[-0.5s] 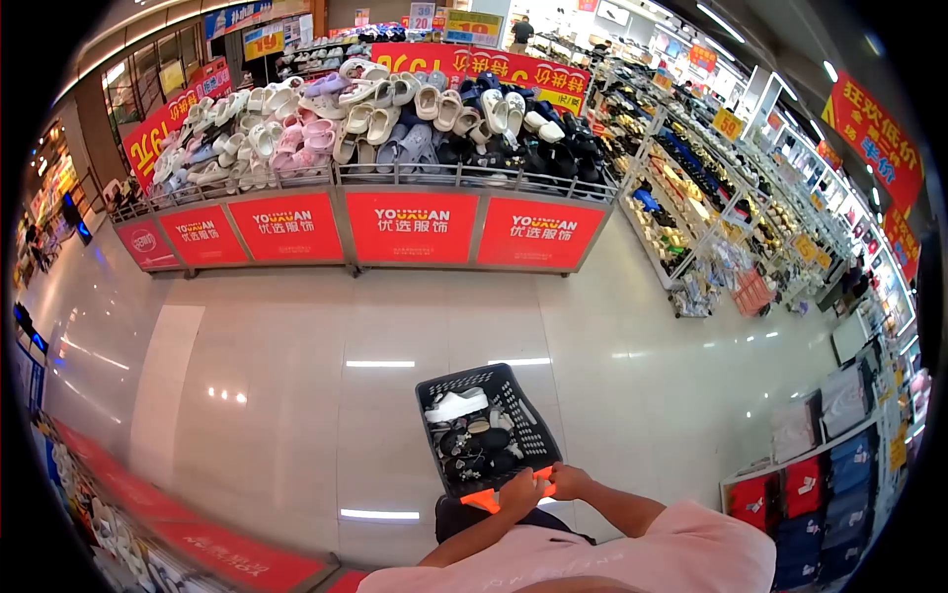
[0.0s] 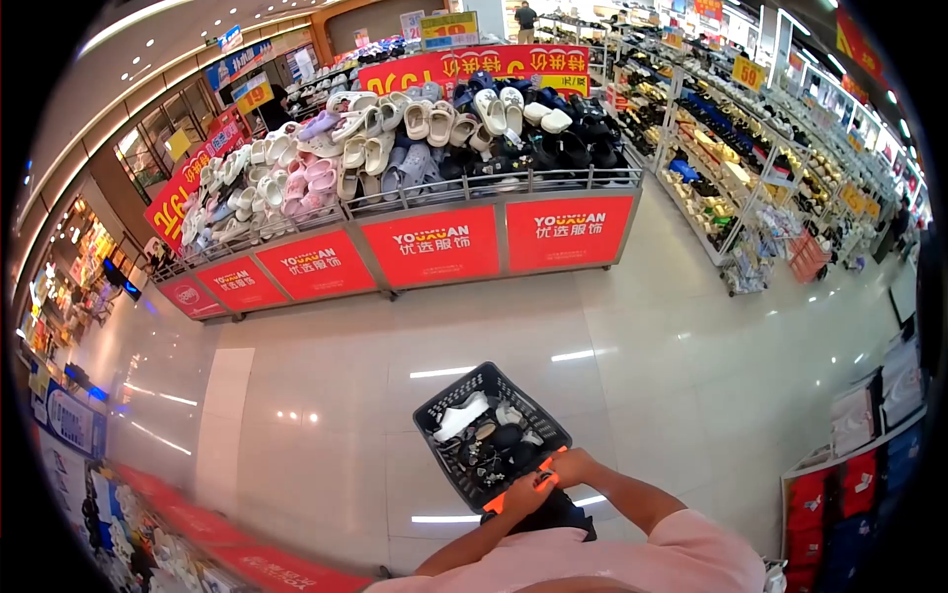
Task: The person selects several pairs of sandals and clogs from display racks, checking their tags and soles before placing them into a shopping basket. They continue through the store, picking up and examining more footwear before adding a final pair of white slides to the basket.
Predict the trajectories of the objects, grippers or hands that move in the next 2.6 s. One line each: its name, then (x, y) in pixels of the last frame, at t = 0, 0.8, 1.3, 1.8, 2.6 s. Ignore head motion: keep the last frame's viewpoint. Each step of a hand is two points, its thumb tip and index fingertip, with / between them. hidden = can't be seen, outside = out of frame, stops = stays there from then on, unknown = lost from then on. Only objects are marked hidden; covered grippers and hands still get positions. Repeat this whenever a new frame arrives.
black shopping basket with orange handle: (490, 434) (445, 420) (411, 439) (374, 440) (311, 436)
left hand: (556, 481)/(541, 484) (532, 426)/(525, 429) (491, 403)/(489, 403) (443, 399)/(435, 400) (367, 426)/(358, 425)
right hand: (556, 482)/(558, 474) (528, 418)/(528, 409) (495, 380)/(491, 380) (440, 379)/(437, 382) (364, 409)/(365, 410)

